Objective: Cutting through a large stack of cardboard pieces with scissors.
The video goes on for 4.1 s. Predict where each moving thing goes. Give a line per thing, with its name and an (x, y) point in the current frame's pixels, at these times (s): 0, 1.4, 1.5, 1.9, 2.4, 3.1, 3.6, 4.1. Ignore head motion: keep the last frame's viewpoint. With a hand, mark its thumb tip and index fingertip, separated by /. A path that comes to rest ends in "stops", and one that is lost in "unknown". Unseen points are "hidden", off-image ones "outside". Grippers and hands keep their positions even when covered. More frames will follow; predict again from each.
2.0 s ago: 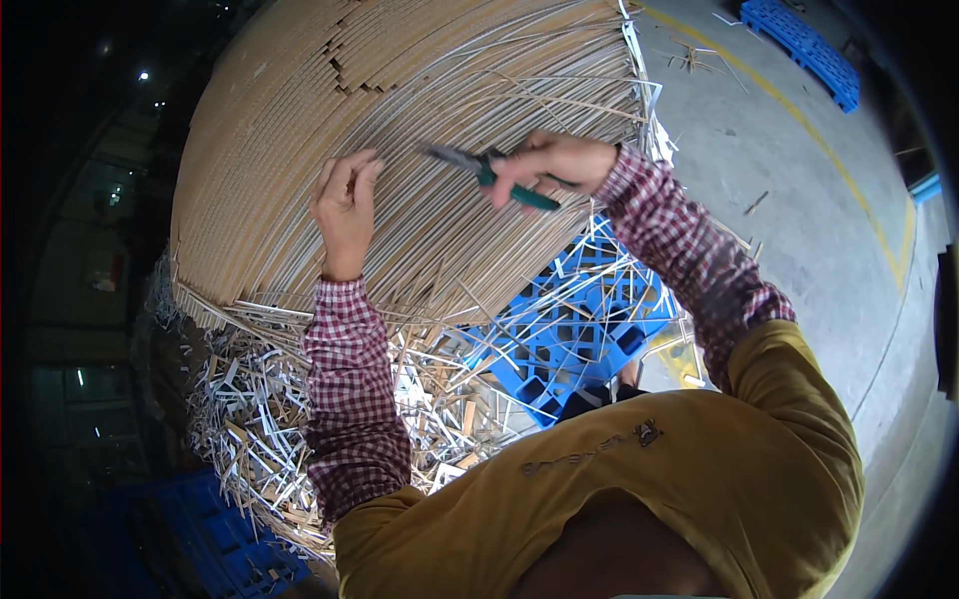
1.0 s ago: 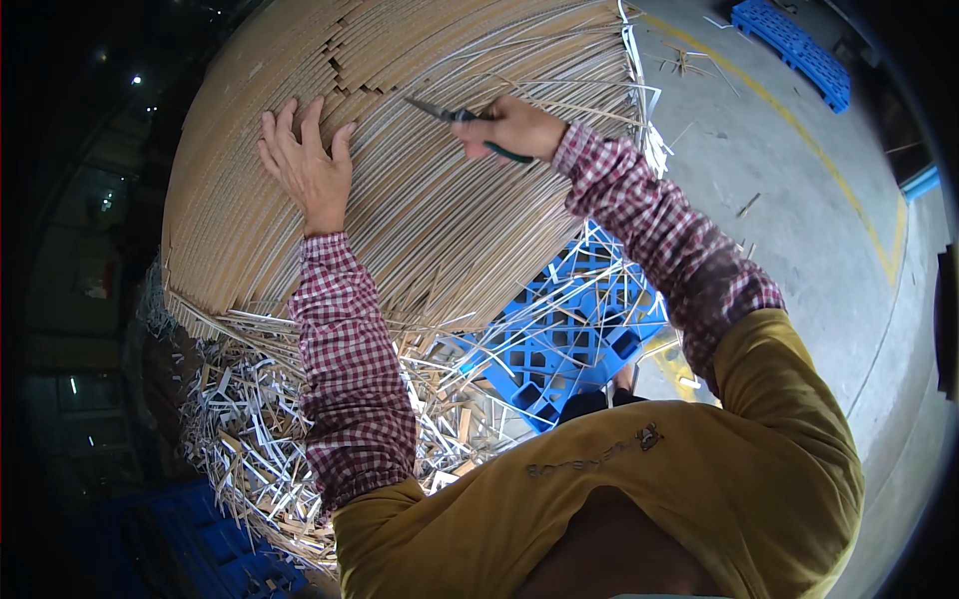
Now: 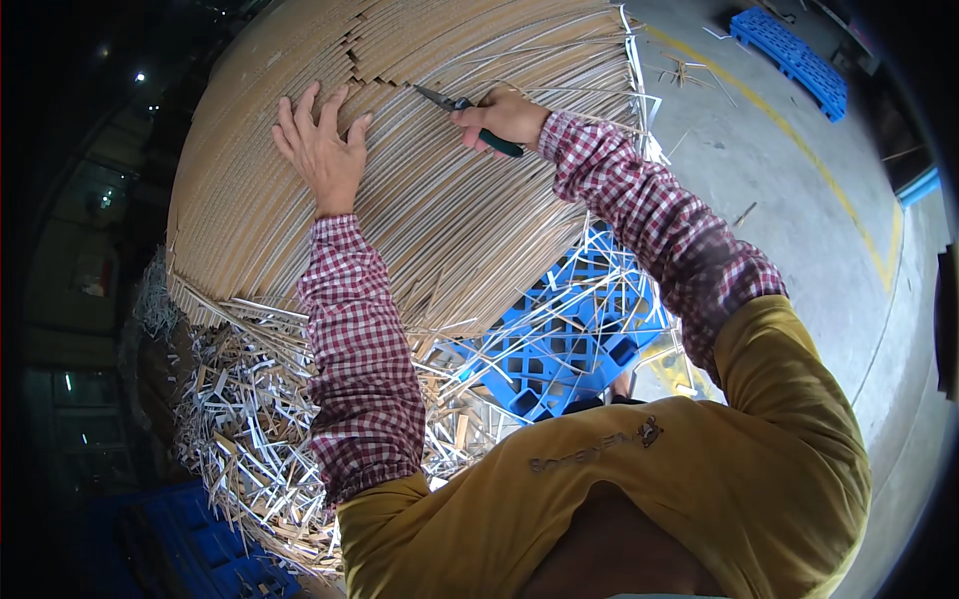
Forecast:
green-handled scissors: (462, 108) (541, 319) (562, 285) (482, 116) (513, 212) (477, 134) (484, 133) (504, 219)
left hand: (368, 116)/(349, 91) (386, 105)/(365, 65) stops
right hand: (449, 118)/(467, 142) (556, 335)/(560, 343) (582, 296)/(579, 310) (474, 119)/(487, 145) (509, 230)/(524, 243) (465, 147)/(478, 168) (478, 145)/(488, 166) (496, 225)/(502, 236)

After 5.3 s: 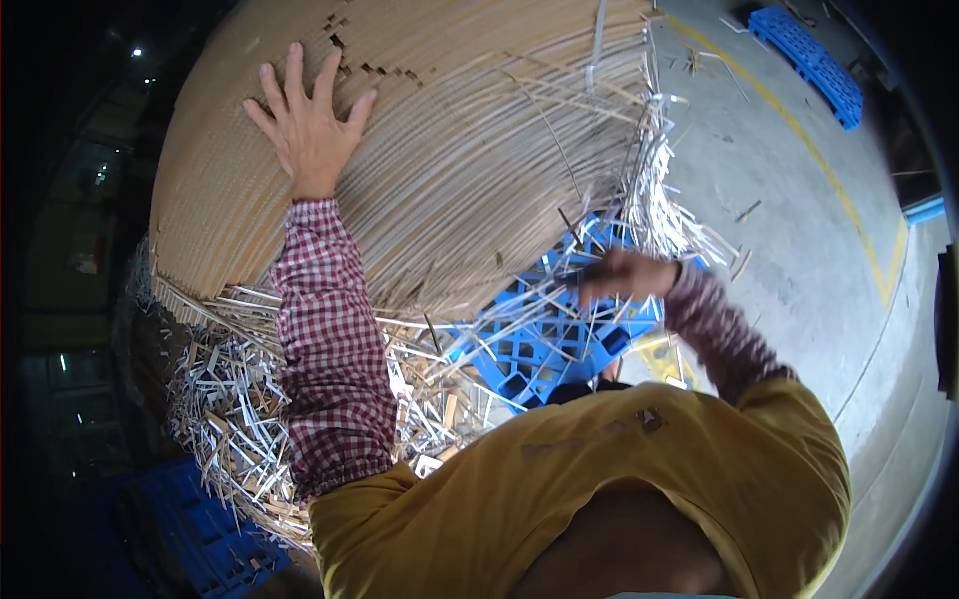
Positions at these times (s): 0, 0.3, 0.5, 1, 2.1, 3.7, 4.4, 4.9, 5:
green-handled scissors: (577, 277) (488, 117) (482, 119) (475, 129) (522, 216) (491, 127) (493, 130) (571, 305) (559, 216)
right hand: (585, 295)/(582, 307) (483, 124)/(491, 152) (475, 124)/(487, 156) (468, 150)/(485, 173) (519, 234)/(529, 251) (486, 148)/(492, 166) (485, 139)/(495, 161) (577, 307)/(576, 317) (564, 231)/(558, 247)

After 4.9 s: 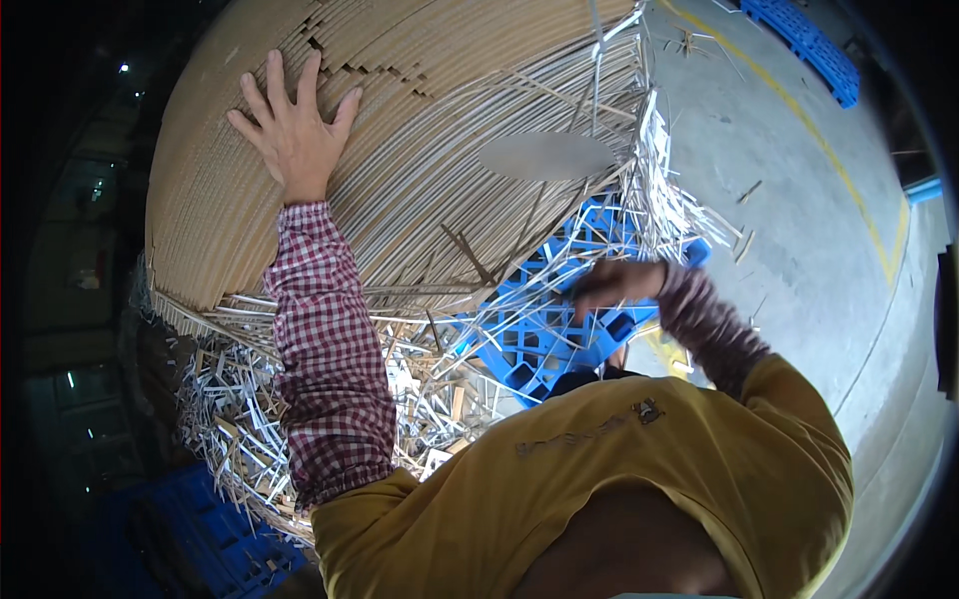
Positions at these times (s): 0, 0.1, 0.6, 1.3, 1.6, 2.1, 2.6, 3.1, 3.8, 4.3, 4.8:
green-handled scissors: (569, 297) (552, 207) (496, 186) (498, 170) (558, 239) (496, 171) (489, 148) (586, 283) (533, 126) (535, 187) (470, 141)
right hand: (575, 299)/(575, 309) (558, 223)/(554, 239) (501, 214)/(511, 229) (491, 217)/(496, 223) (563, 259)/(555, 270) (491, 207)/(502, 222) (485, 169)/(501, 186) (580, 279)/(578, 274) (528, 151)/(545, 170) (541, 208)/(547, 223) (473, 161)/(484, 176)

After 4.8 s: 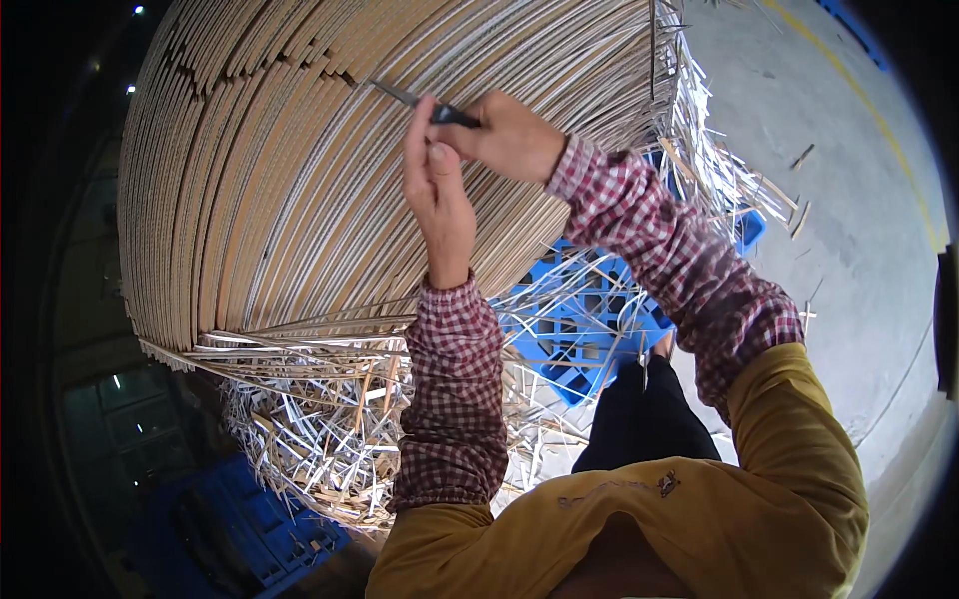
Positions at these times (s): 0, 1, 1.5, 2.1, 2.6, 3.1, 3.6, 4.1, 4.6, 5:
green-handled scissors: (437, 112) (426, 13) (446, 78) (564, 272) (529, 142) (552, 179) (427, 88) (514, 192) (418, 89) (564, 291)
long thin cardboard strip: hidden hidden hidden hidden (433, 119) (466, 303) stops
left hand: (443, 142)/(434, 102) (317, 138)/(288, 117) (210, 133)/(172, 124) (190, 144)/(157, 137) (190, 149)/(157, 142) (191, 146)/(159, 138) stops
right hand: (440, 140)/(468, 156) (414, 46)/(451, 44) (430, 96)/(471, 119) (553, 267)/(574, 276) (527, 180)/(548, 201) (570, 206)/(570, 228) (405, 92)/(448, 128) (518, 220)/(534, 236) (412, 79)/(426, 123) (569, 303)/(571, 305)

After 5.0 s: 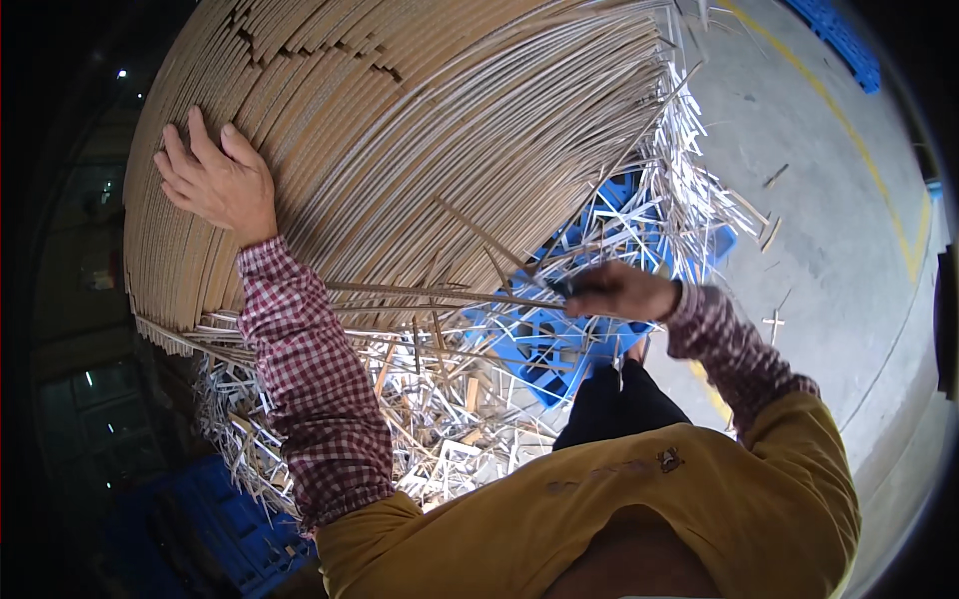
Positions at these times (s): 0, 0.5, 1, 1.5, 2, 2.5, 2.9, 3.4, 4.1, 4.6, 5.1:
green-handled scissors: (557, 286) (479, 163) (496, 114) (559, 311) (486, 135) (511, 131) (485, 157) (502, 138) (483, 140) (590, 262) (492, 137)
right hand: (563, 295)/(562, 299) (486, 205)/(508, 220) (493, 125)/(511, 159) (566, 314)/(569, 322) (481, 172)/(500, 189) (510, 149)/(525, 174) (498, 196)/(516, 214) (502, 162)/(516, 181) (471, 155)/(489, 178) (589, 274)/(588, 287) (481, 148)/(497, 173)

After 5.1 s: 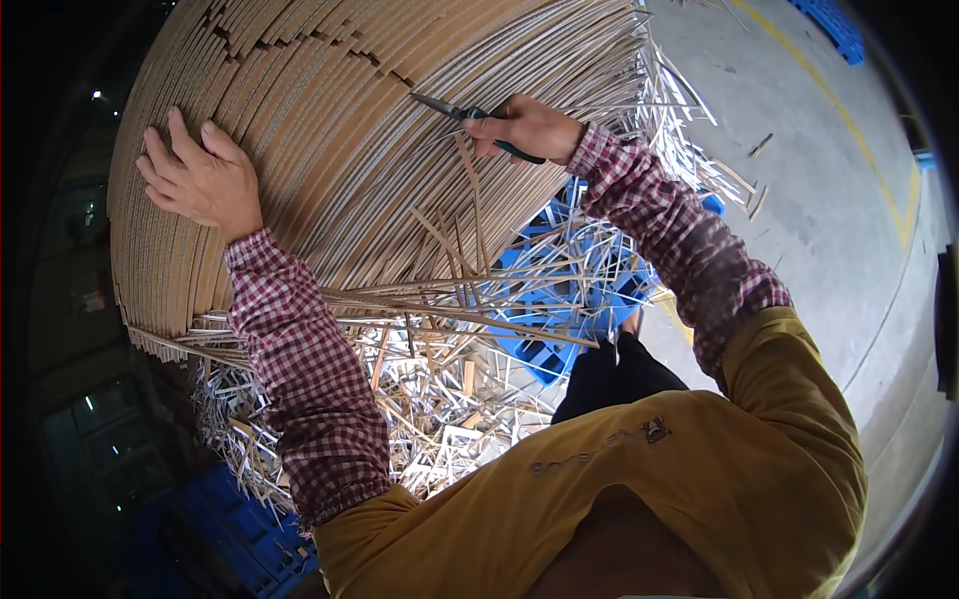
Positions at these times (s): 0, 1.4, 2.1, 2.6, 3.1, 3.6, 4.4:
green-handled scissors: (472, 115) (486, 131) (564, 187) (491, 117) (564, 254) (557, 171) (488, 121)
right hand: (461, 126)/(478, 151) (482, 158)/(495, 175) (574, 204)/(577, 212) (483, 138)/(509, 155) (549, 260)/(550, 262) (567, 199)/(578, 205) (477, 137)/(486, 155)

